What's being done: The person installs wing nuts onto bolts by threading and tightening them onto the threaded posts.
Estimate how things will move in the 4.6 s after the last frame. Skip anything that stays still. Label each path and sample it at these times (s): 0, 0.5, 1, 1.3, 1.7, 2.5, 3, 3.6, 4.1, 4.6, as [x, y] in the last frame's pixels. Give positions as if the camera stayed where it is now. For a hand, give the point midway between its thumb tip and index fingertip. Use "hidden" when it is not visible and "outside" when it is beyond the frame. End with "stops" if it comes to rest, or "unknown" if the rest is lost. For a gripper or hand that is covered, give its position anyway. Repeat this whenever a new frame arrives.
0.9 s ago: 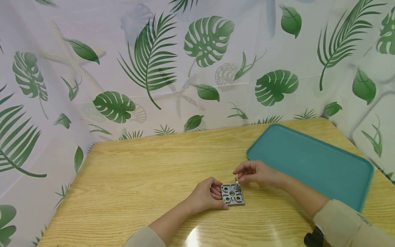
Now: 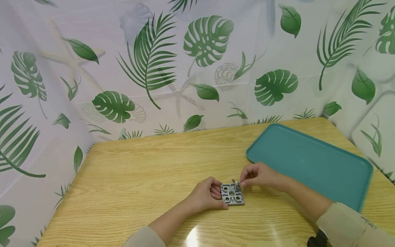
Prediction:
right hand: [243, 179] [242, 178] [237, 172] [240, 173] [243, 180] [239, 173] [243, 180] [239, 171] [242, 176] [242, 180]

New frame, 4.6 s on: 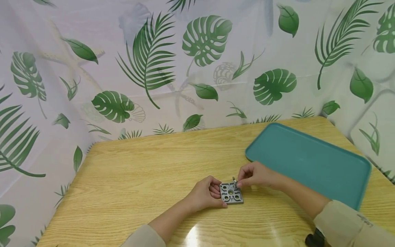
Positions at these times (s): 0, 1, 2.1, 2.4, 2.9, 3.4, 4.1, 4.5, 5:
right hand: [241, 179] [241, 174] [240, 169] [237, 172] [243, 177] [241, 179] [236, 171] [240, 174] [241, 179]

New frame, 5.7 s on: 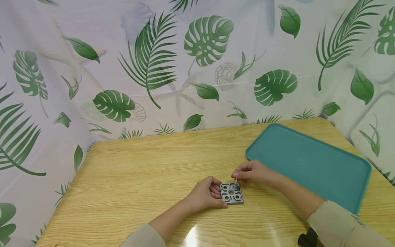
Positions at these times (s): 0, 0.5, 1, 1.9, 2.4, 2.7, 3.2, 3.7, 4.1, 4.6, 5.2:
right hand: [237, 172] [241, 175] [243, 180] [237, 174] [242, 179] [243, 179] [238, 171] [242, 177] [242, 181] [239, 173] [242, 177]

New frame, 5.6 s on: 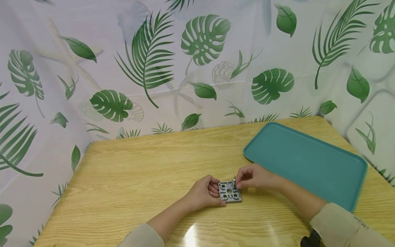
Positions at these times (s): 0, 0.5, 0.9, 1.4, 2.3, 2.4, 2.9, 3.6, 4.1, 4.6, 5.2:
right hand: [240, 180] [237, 171] [241, 176] [240, 179] [237, 173] [239, 174] [240, 179] [235, 170] [240, 175] [240, 180] [237, 172]

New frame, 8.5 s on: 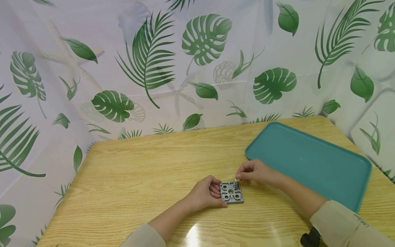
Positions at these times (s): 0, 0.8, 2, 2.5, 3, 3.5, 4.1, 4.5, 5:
right hand: [240, 172] [242, 178] [239, 173] [243, 179] [242, 180] [243, 179] [236, 172] [239, 174] [243, 180]

